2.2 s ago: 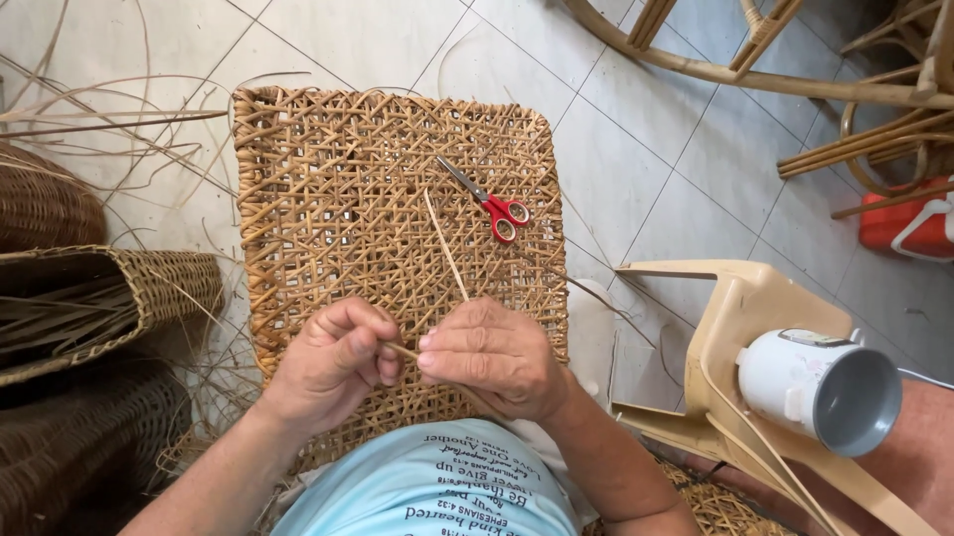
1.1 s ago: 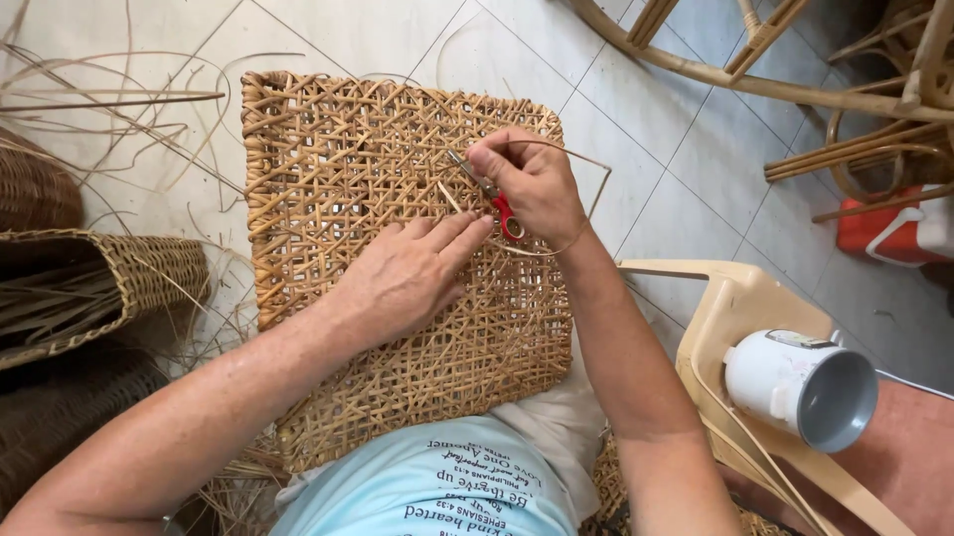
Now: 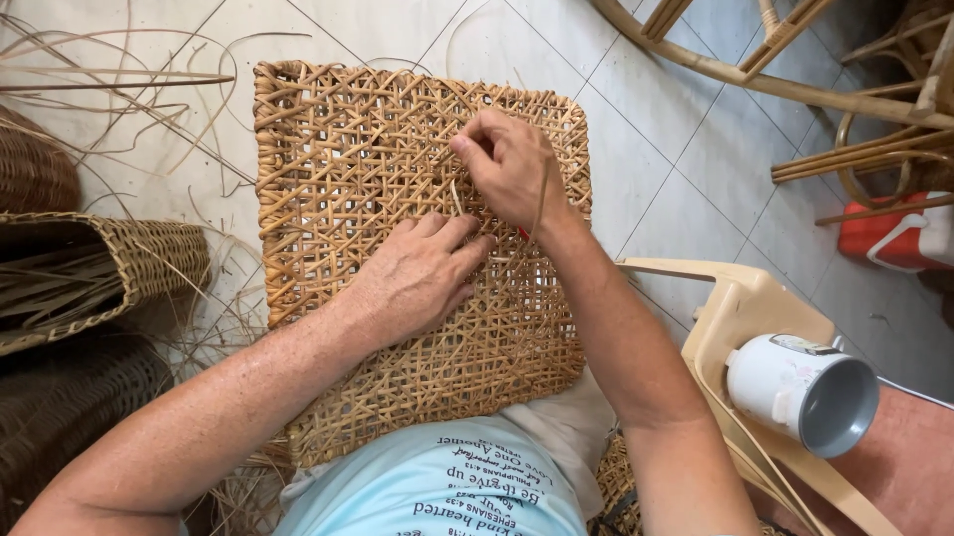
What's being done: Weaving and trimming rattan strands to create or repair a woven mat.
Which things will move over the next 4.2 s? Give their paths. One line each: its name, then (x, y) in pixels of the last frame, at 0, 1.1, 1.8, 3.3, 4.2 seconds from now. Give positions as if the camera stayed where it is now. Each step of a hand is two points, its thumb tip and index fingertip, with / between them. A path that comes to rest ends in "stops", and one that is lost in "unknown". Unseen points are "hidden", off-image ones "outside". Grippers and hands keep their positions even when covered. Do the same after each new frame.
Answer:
long thin rattan strand: (543, 186) (471, 231) stops
left hand: (467, 285)/(483, 239) (416, 208)/(413, 193) (429, 156)/(420, 142) (435, 133)/(422, 117) (421, 152)/(422, 135)
right hand: (470, 134)/(465, 150) (450, 199)/(453, 197) (455, 191)/(461, 201) stops

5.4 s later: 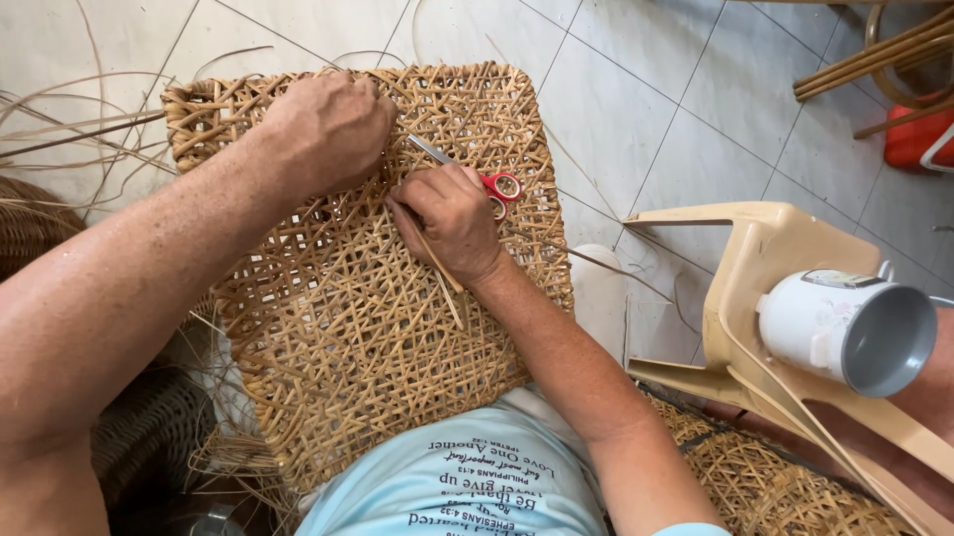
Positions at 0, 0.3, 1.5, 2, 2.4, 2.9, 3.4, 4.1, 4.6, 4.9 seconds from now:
long thin rattan strand: (417, 235) (414, 231) (316, 95) (354, 130) (317, 115) (312, 107) (352, 96) (308, 85) (309, 97) (328, 86)
left hand: (371, 129)/(344, 128) (364, 116)/(347, 110) (243, 16)/(240, 33) (353, 94)/(339, 114) (308, 64)/(303, 106) (298, 59)/(295, 105) (366, 124)/(358, 130) (327, 104)/(321, 147) (317, 113)/(303, 156) (339, 104)/(357, 129)
right hand: (393, 195)/(400, 203) (389, 195)/(393, 189) (390, 184)/(389, 197) (356, 211)/(387, 182) (368, 184)/(368, 189) (371, 182)/(367, 180) (374, 172)/(375, 168) (366, 181)/(366, 178) (369, 165)/(373, 168) (388, 186)/(378, 181)

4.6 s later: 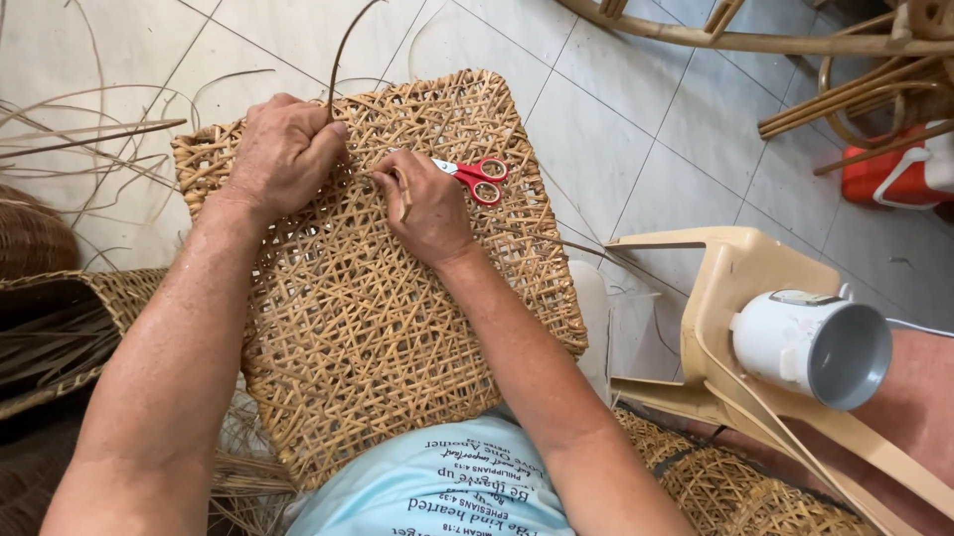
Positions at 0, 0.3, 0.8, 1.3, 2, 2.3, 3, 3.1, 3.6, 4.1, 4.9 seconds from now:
long thin rattan strand: (329, 107) (343, 98) (345, 95) (335, 91) (329, 88) (367, 117) (317, 121) (300, 117) (299, 132) (322, 127) (200, 59)
left hand: (336, 122)/(320, 161) (358, 114)/(372, 138) (361, 109)/(366, 136) (355, 109)/(358, 137) (318, 57)/(241, 0) (375, 125)/(386, 124) (248, 20)/(290, 42) (244, 20)/(279, 39) (236, 34)/(268, 55) (291, 70)/(324, 79) outside/(144, 1)
right hand: (381, 172)/(384, 174) (397, 192)/(388, 187) (376, 163)/(380, 163) (380, 172)/(379, 178) (377, 182)/(375, 160) (385, 180)/(388, 183) (408, 184)/(398, 185) (407, 189)/(398, 192) (394, 188)/(381, 183) (385, 169)/(361, 152) (389, 178)/(361, 155)

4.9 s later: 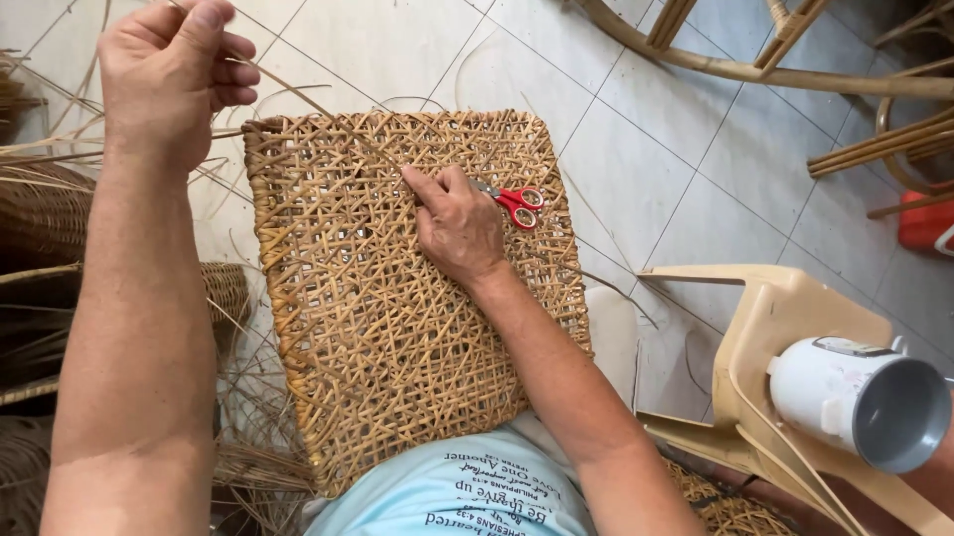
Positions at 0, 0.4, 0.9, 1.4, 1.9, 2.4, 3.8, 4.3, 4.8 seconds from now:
red-handled scissors: (502, 198) (502, 198) (502, 198) (502, 198) (502, 198) (502, 198) (490, 242) (481, 323) (482, 323)
long thin rattan strand: (276, 79) (280, 75) (317, 75) (325, 104) (325, 104) (325, 104) (321, 89) (274, 84) (346, 112)
left hand: (215, 6)/(225, 18) outside (207, 24)/outside (310, 165)/(255, 99) (314, 168)/(275, 101) (401, 132)/(329, 133) (348, 113)/(346, 112) (229, 39)/(232, 19) (300, 54)/(308, 39)
right hand: (429, 193)/(404, 169) (431, 191)/(409, 166) (463, 206)/(455, 171) (518, 228)/(579, 172) (533, 253)/(595, 195) (520, 260)/(568, 193) (483, 249)/(500, 241) (478, 332)/(482, 322) (505, 349)/(508, 329)

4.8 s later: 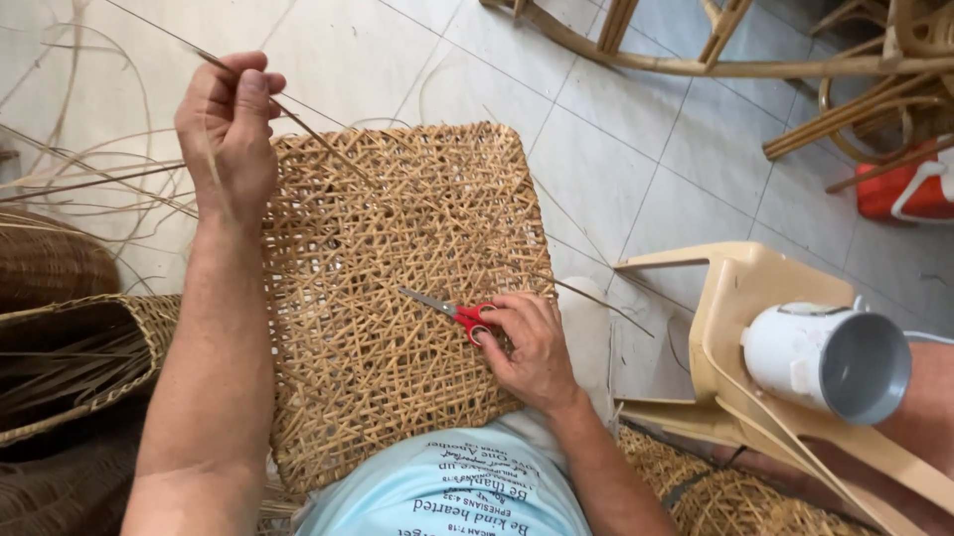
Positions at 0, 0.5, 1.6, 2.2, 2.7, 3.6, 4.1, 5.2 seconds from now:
square woven rattan mat: (400, 301) (389, 290) (395, 276) stops
long thin rattan strand: (283, 110) (366, 151) (310, 82) (317, 79) (354, 74) (360, 90) (356, 85) (334, 81)
left hand: (256, 76)/(262, 63) (306, 77)/(338, 132) (279, 76)/(322, 89) (275, 77)/(313, 118) (312, 73)/(341, 127) (351, 89)/(361, 145) (345, 88)/(356, 143) (318, 83)/(337, 141)
right hand: (482, 336)/(483, 316) (517, 277)/(549, 239) (531, 268)/(541, 271) (546, 272)/(548, 273) (540, 269)/(539, 269) (482, 257)/(487, 259) (483, 252)/(486, 239) (475, 243)/(477, 233)

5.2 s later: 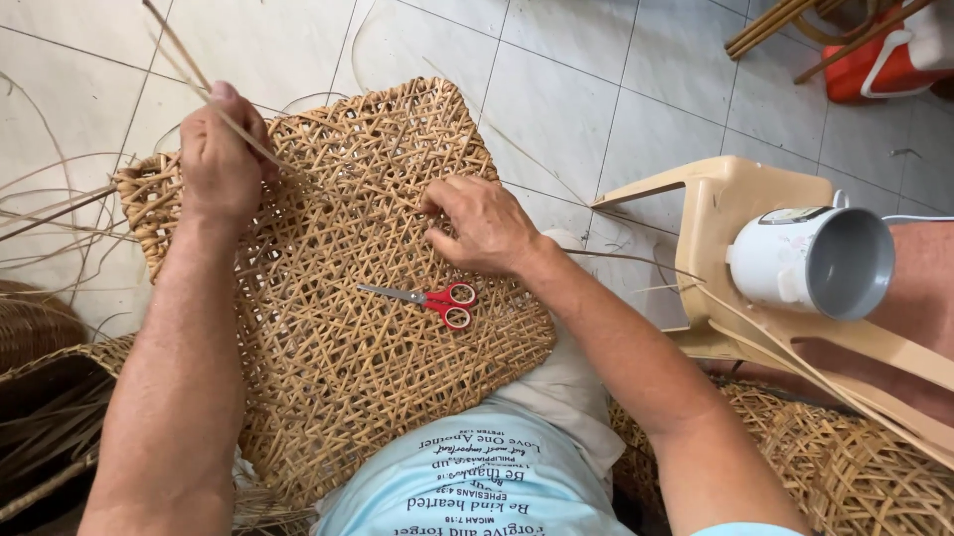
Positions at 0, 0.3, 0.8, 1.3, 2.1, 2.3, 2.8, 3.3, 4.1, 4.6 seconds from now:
red-handled scissors: (426, 299) (426, 299) (426, 299) (426, 299) (426, 299) (426, 299) (435, 298) (437, 298) (441, 298) (444, 311)
long thin rattan strand: (207, 88) (170, 85) (176, 104) (193, 108) (65, 99) (107, 105) (55, 88) (125, 178) (280, 114) (401, 152)
left hand: (216, 87)/(257, 147) (175, 88)/(226, 136) (181, 106)/(230, 169) (208, 105)/(242, 177) (65, 85)/(133, 103) outside/(48, 59) (23, 54)/(20, 66) (183, 175)/(197, 125) (298, 112)/(298, 69) (382, 154)/(385, 151)
right hand: (435, 224)/(434, 214) (379, 193)/(414, 197) (257, 199)/(237, 138) (237, 169)/(270, 141) (302, 197)/(290, 129) (392, 297)/(381, 240) (413, 317)/(405, 271) (215, 175)/(177, 161) (465, 332)/(461, 312) (464, 330)/(481, 321)

